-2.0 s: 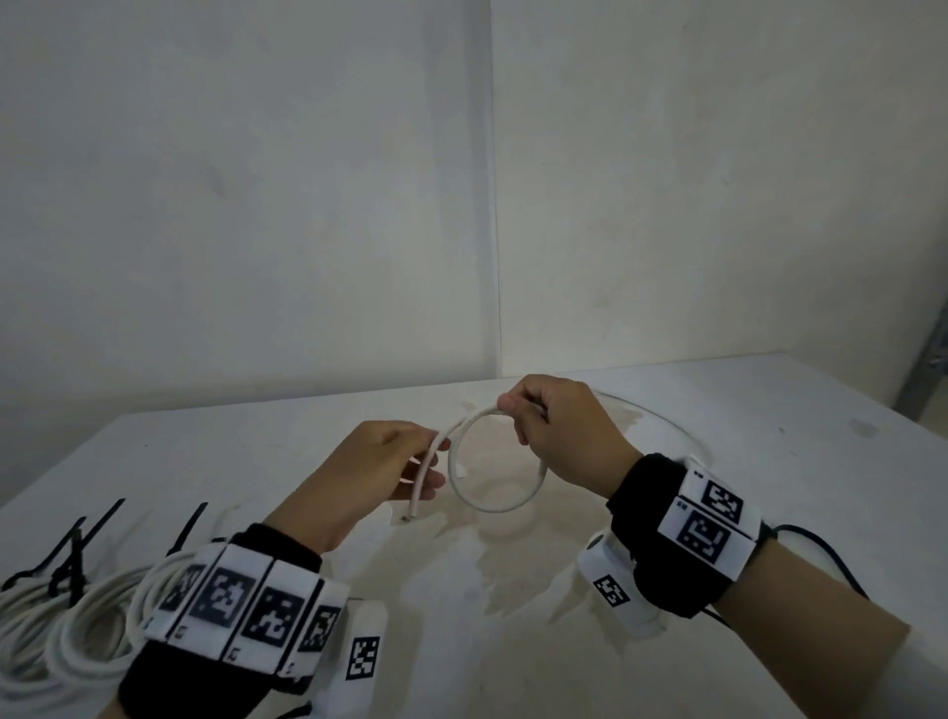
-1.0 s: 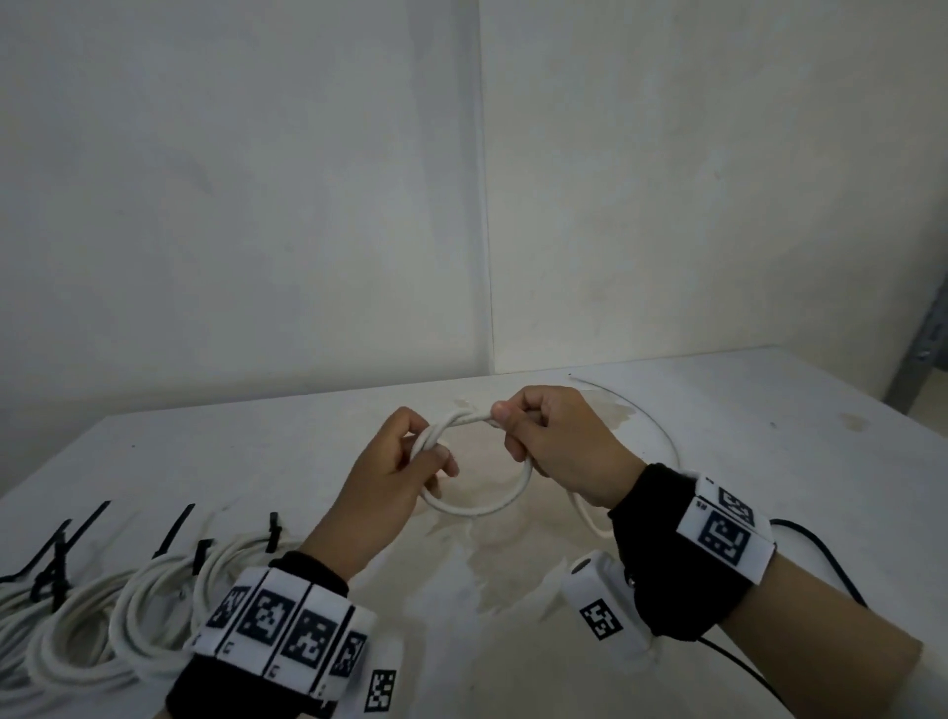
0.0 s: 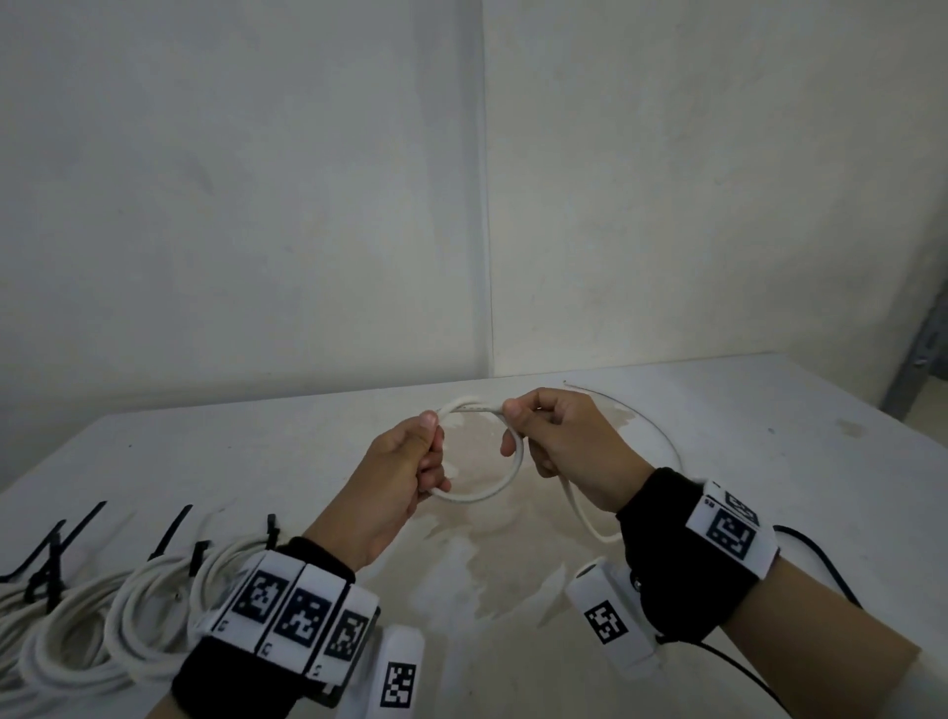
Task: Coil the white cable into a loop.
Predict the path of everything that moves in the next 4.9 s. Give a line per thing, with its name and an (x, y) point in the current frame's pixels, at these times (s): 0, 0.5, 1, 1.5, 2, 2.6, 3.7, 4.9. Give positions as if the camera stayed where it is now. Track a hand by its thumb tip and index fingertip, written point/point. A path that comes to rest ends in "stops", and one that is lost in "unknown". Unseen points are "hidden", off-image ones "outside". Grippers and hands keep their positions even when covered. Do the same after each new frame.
white cable: (477, 451) (401, 414) (393, 418) (449, 478) (454, 465) (359, 394) (450, 483) (438, 430)
left hand: (431, 408)/(444, 444) (353, 380)/(363, 411) (359, 382)/(370, 416) (442, 421)/(459, 462) (431, 406)/(415, 441) (312, 352)/(315, 387) (442, 408)/(445, 461) (391, 376)/(395, 426)
right hand: (505, 399)/(505, 427) (540, 425)/(538, 434) (503, 462)/(491, 477) (420, 462)/(453, 434) (498, 378)/(497, 391) (508, 435)/(508, 434) (432, 443)/(459, 428) (443, 427)/(447, 431)

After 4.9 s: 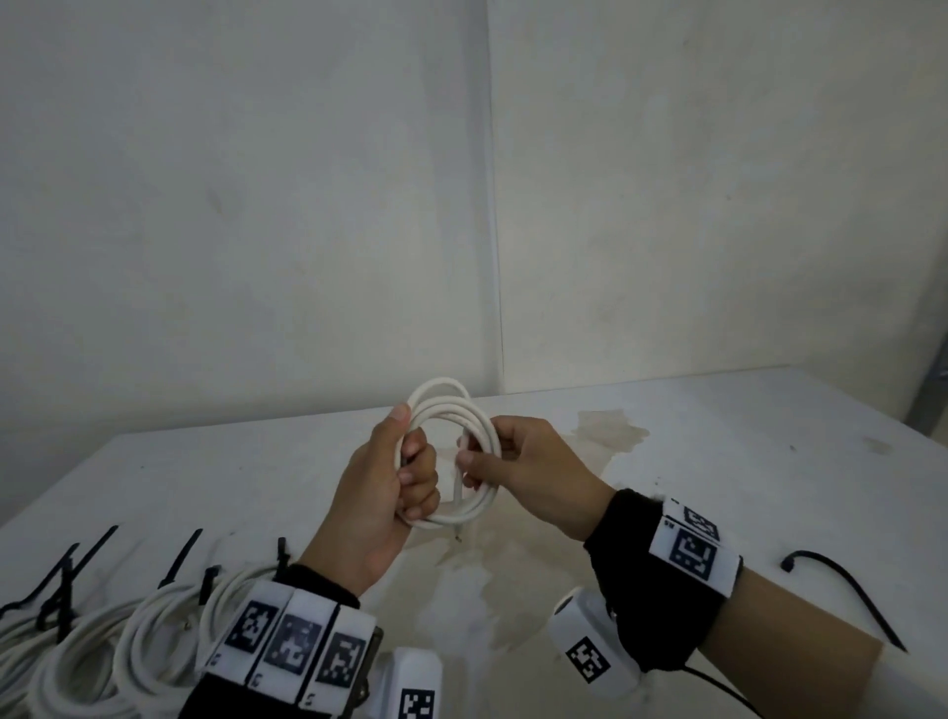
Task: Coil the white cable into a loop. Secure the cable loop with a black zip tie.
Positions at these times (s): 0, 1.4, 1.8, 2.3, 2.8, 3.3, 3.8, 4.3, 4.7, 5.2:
white cable: (449, 455) (423, 454) (459, 468) (484, 514) (520, 526) (533, 521) (575, 538) (655, 549) (696, 552) (636, 525)
black zip tie: (850, 578) (850, 578) (850, 578) (850, 578) (850, 578) (850, 578) (850, 578) (850, 578) (862, 591) (765, 495)
left hand: (401, 401)/(406, 453) (369, 400)/(374, 450) (394, 454)/(436, 492) (458, 429)/(464, 490) (473, 474)/(512, 525) (497, 441)/(503, 499) (573, 484)/(578, 514) (643, 487)/(620, 521) (678, 490)/(659, 525) (609, 460)/(621, 493)
right hand: (454, 452)/(458, 456) (464, 489)/(461, 444) (482, 438)/(470, 439) (488, 458)/(474, 457) (518, 440)/(514, 476) (554, 426)/(516, 463) (576, 466)/(543, 457) (753, 457)/(715, 445) (853, 596)/(863, 572) (754, 497)/(746, 481)

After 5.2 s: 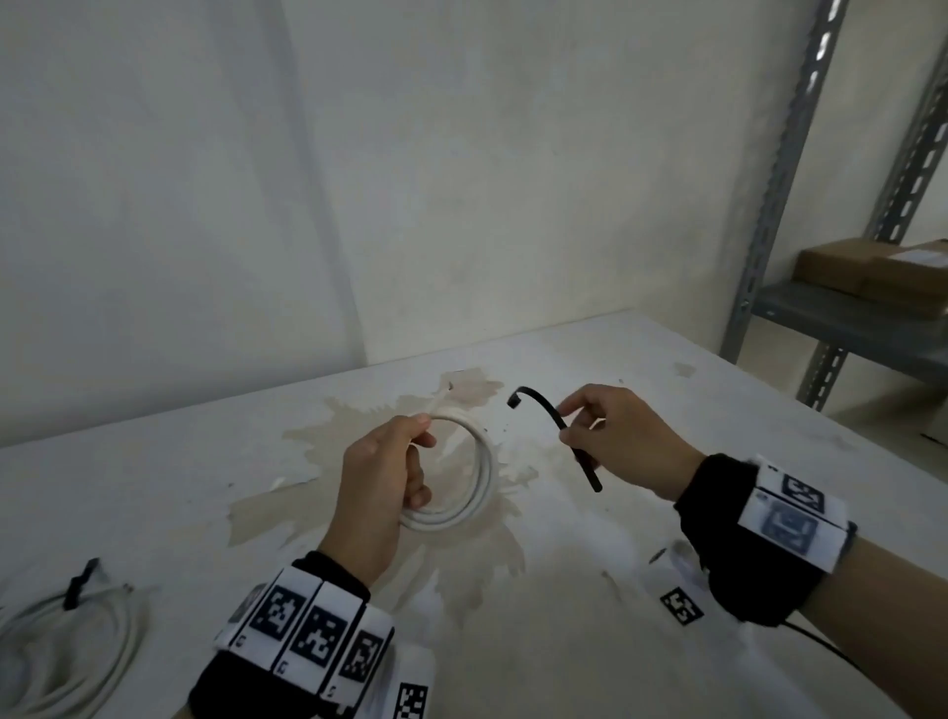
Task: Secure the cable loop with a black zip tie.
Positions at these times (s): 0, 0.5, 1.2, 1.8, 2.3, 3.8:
white cable: (444, 473) (369, 468) (358, 479) (377, 494) (373, 491) (347, 506)
black zip tie: (563, 426) (403, 457) (355, 448) (353, 428) (354, 439) (336, 438)
left hand: (419, 415)/(427, 445) (354, 424)/(347, 460) (334, 428)/(344, 410) (339, 421)/(361, 430) (330, 411)/(351, 435) (343, 433)/(354, 444)
right hand: (557, 429)/(551, 416) (412, 461)/(430, 440) (379, 458)/(355, 463) (355, 430)/(352, 432) (361, 439)/(367, 456) (332, 388)/(328, 422)

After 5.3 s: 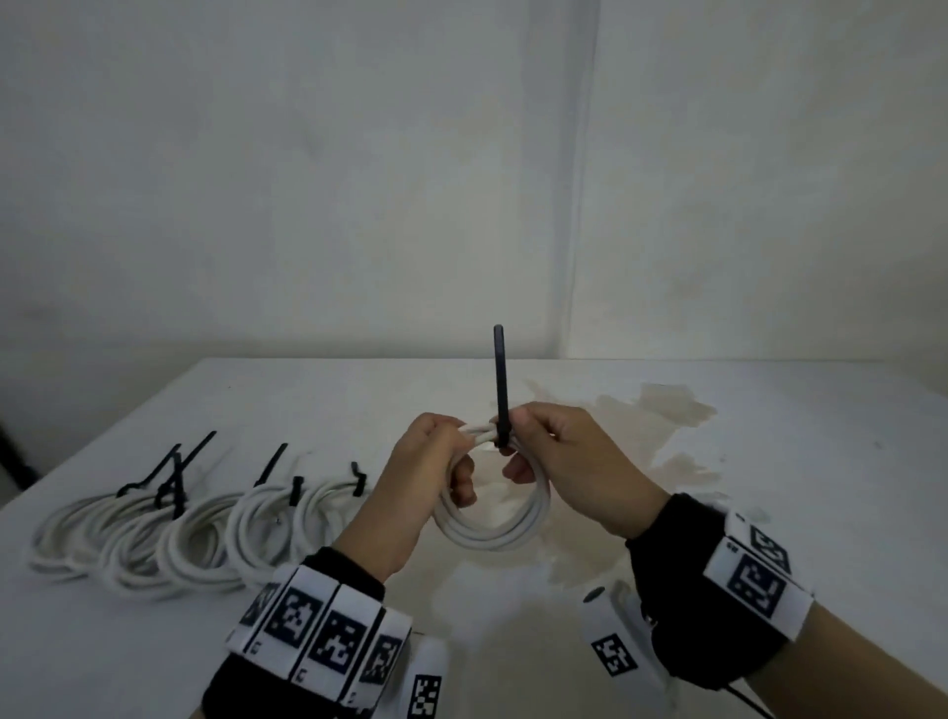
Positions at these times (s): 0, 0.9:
white cable: (492, 488) (392, 528)
black zip tie: (502, 397) (410, 458)
left hand: (465, 433)/(472, 436) (377, 499)/(371, 498)
right hand: (507, 406)/(486, 433) (464, 414)/(455, 423)

